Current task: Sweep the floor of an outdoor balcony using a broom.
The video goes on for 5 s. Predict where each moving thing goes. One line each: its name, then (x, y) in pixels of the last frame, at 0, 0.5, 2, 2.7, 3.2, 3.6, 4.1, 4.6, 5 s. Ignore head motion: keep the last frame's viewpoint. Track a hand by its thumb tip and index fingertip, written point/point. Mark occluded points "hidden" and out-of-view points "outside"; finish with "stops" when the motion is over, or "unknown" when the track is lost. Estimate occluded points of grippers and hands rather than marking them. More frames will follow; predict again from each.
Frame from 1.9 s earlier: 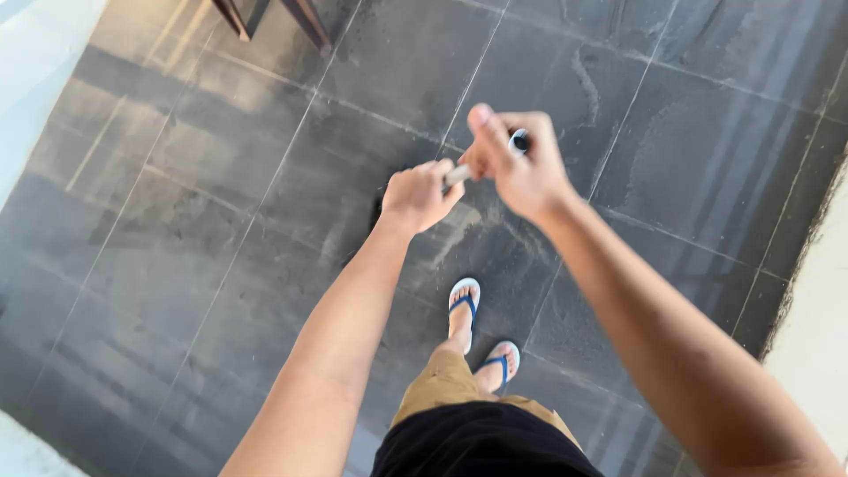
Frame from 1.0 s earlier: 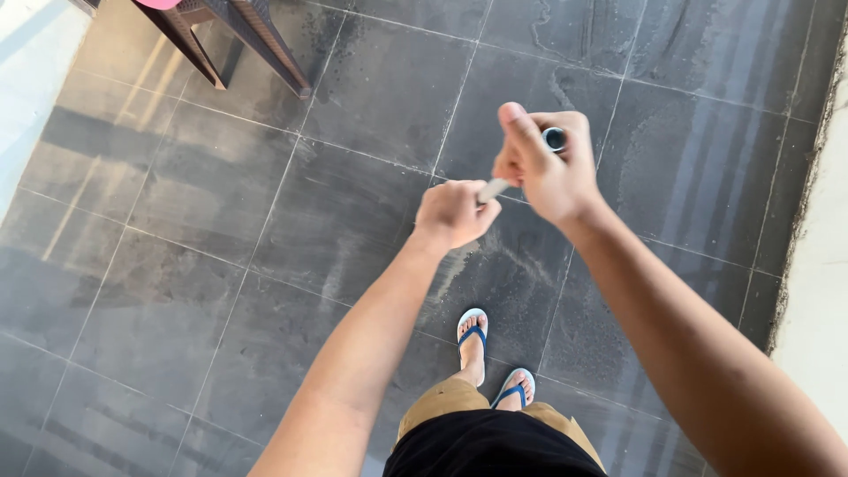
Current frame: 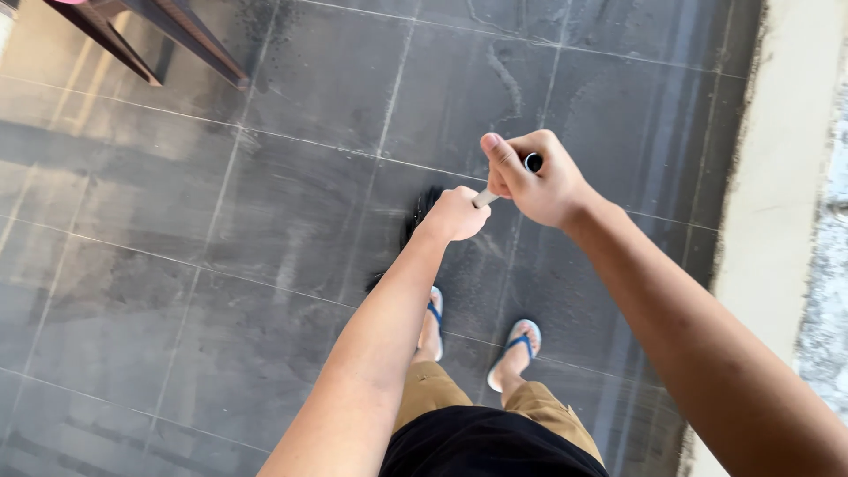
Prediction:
broom with green head and black bristles: (482, 199) (589, 226) (384, 283) (468, 299) (671, 336) (789, 395) (581, 415) (458, 396) (602, 424)
left hand: (486, 210)/(481, 215) (568, 231)/(558, 234) (402, 271)/(388, 272) (469, 291)/(458, 288) (637, 320)/(620, 316) (727, 365)/(696, 354) (557, 366)/(532, 359) (472, 360)/(471, 355) (605, 395)/(571, 381)
right hand: (485, 136)/(510, 191) (659, 155)/(661, 219) (363, 248)/(398, 289) (481, 280)/(508, 320) (773, 324)/(792, 378) outside (671, 465)/outside (492, 434)/(494, 442) (656, 440)/(670, 470)

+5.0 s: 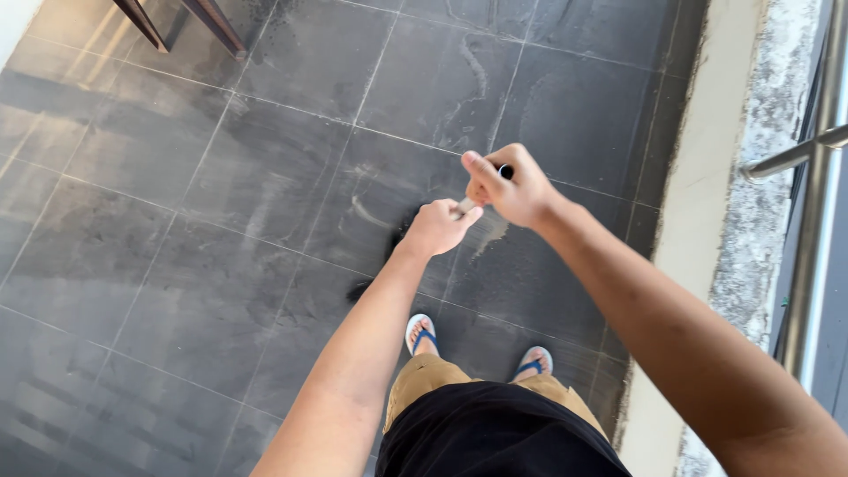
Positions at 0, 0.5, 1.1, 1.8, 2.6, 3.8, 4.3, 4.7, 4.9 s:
broom with green head and black bristles: (462, 208) (588, 215) (443, 159) (432, 151) (392, 168) (415, 75) (384, 64) (488, 89) (551, 109)
left hand: (480, 211)/(464, 218) (579, 216)/(558, 224) (449, 164)/(434, 168) (445, 165)/(440, 168) (410, 174)/(402, 183) (427, 94)/(413, 96) (406, 85)/(403, 94) (491, 112)/(484, 118) (549, 128)/(538, 137)
right hand: (464, 154)/(485, 198) (617, 147)/(647, 195) (447, 84)/(481, 135) (425, 80)/(441, 133) (389, 121)/(406, 161) (419, 4)/(434, 58) (379, 16)/(394, 53) (501, 13)/(517, 62) (576, 27)/(588, 80)

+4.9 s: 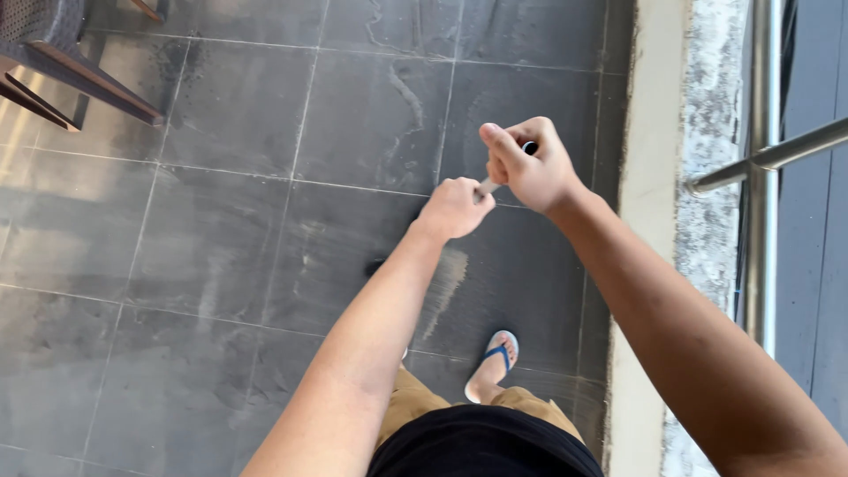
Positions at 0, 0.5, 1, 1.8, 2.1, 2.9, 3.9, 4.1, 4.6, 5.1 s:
broom with green head and black bristles: (484, 189) (590, 232) (526, 233) (628, 247) (611, 229) (700, 328) (553, 369) (613, 383) (588, 402) (593, 392)
left hand: (489, 196)/(481, 203) (582, 235)/(563, 237) (534, 230)/(524, 230) (627, 247)/(612, 249) (614, 233)/(615, 230) (686, 324)/(679, 318) (558, 355)/(541, 345) (612, 363)/(593, 358) (572, 365)/(555, 365) (581, 363)/(566, 355)
right hand: (485, 127)/(510, 175) (625, 156)/(632, 217) (553, 210)/(554, 253) (696, 205)/(664, 260) (661, 237)/(651, 256) (767, 313)/(755, 359) (583, 365)/(603, 397) (644, 376)/(672, 408) (630, 418)/(632, 438) (609, 404)/(647, 420)

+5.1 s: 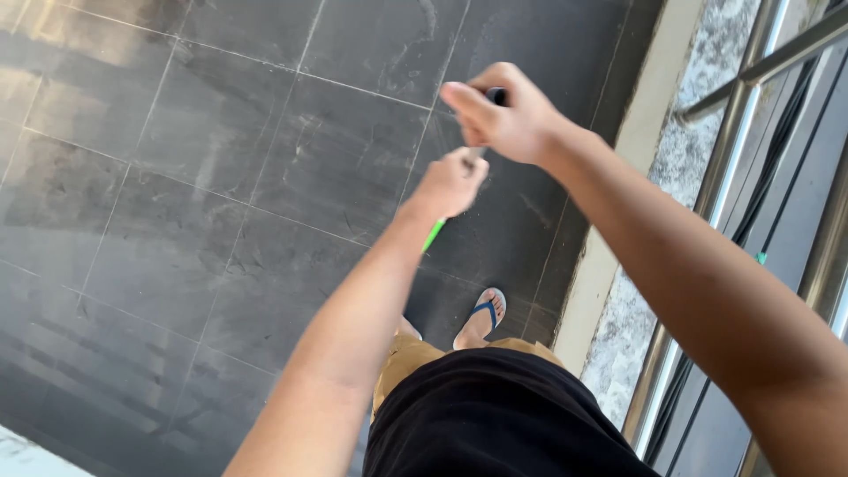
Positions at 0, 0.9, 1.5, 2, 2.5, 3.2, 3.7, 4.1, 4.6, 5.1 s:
broom with green head and black bristles: (472, 158) (353, 176) (217, 191) (181, 222) (191, 219) (203, 198) (173, 201) (186, 199) (179, 141) (185, 133)
left hand: (483, 163)/(476, 165) (377, 171)/(377, 180) (258, 169)/(258, 184) (180, 150)/(182, 137) (199, 154)/(213, 158) (232, 119)/(239, 130) (208, 116)/(212, 114) (212, 122)/(218, 113) (186, 57)/(193, 47) (193, 43)/(192, 36)
right hand: (445, 91)/(487, 133) (284, 143)/(344, 165) (99, 155)/(158, 180) (43, 178)/(80, 193) (49, 201)/(73, 184) (90, 135)/(130, 133) (42, 99)/(85, 120) (84, 98)/(128, 116) (64, 25)/(105, 47) (71, 14)/(110, 40)

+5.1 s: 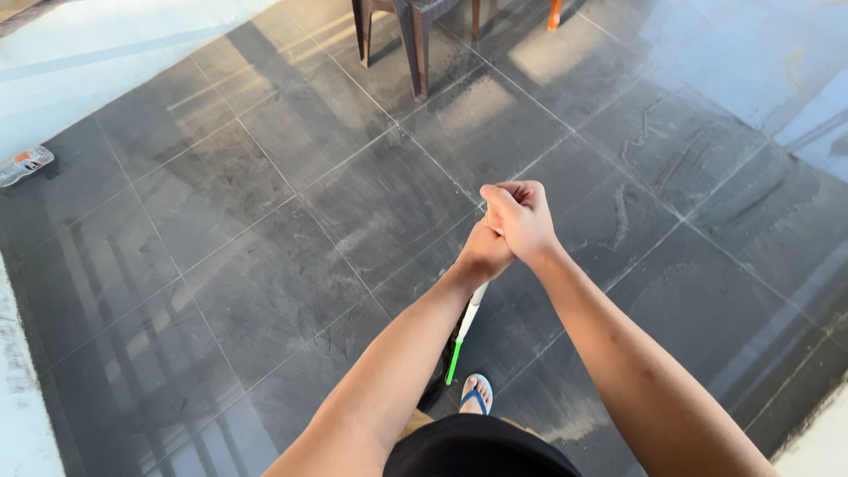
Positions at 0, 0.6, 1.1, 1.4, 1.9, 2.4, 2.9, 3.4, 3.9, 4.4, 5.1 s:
broom with green head and black bristles: (478, 294) (490, 290) (449, 275) (405, 235) (452, 254) (450, 216) (457, 210) (439, 179) (469, 221) (611, 355) (507, 420)
left hand: (525, 231)/(520, 219) (537, 243)/(537, 241) (476, 272)/(460, 279) (423, 239)/(415, 239) (463, 263)/(456, 273) (460, 228)/(450, 229) (467, 228)/(464, 232) (464, 196)/(456, 195) (490, 247)/(484, 243) (608, 364)/(595, 360) (519, 418)/(512, 419)
right hand: (487, 192)/(502, 223) (509, 194)/(521, 227) (426, 211)/(456, 253) (393, 180)/(408, 222) (445, 200)/(458, 237) (450, 182)/(448, 201) (452, 157)/(463, 190) (458, 146)/(450, 165) (487, 230)/(479, 228) (670, 361)/(644, 362) (557, 450)/(550, 461)

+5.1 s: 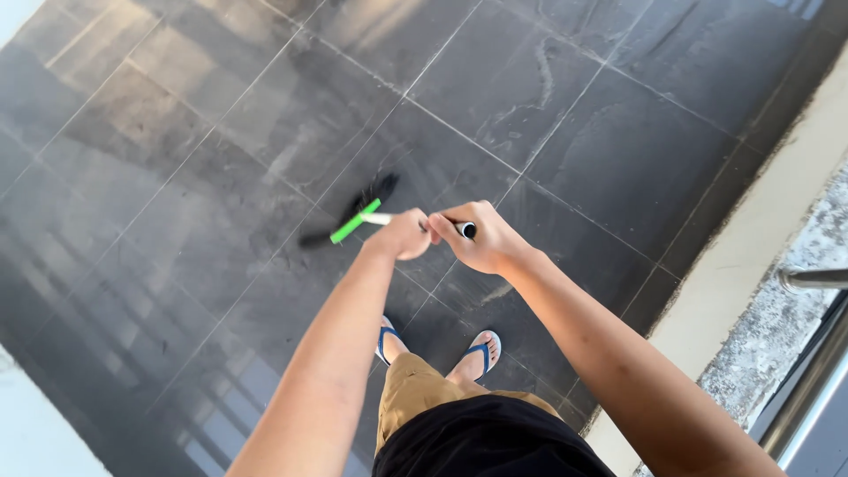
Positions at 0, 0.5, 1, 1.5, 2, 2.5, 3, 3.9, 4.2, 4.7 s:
broom with green head and black bristles: (411, 224) (464, 233) (354, 155) (259, 112) (277, 101) outside outside outside outside outside
left hand: (433, 229)/(431, 235) (477, 241)/(472, 240) (375, 163)/(374, 162) (300, 129)/(300, 131) (309, 119)/(301, 135) (219, 7)/(220, 23) outside outside outside outside
right hand: (435, 218)/(437, 233) (464, 206)/(475, 228) (341, 119)/(348, 140) (239, 83)/(253, 96) (226, 42)/(249, 70) outside outside outside outside outside

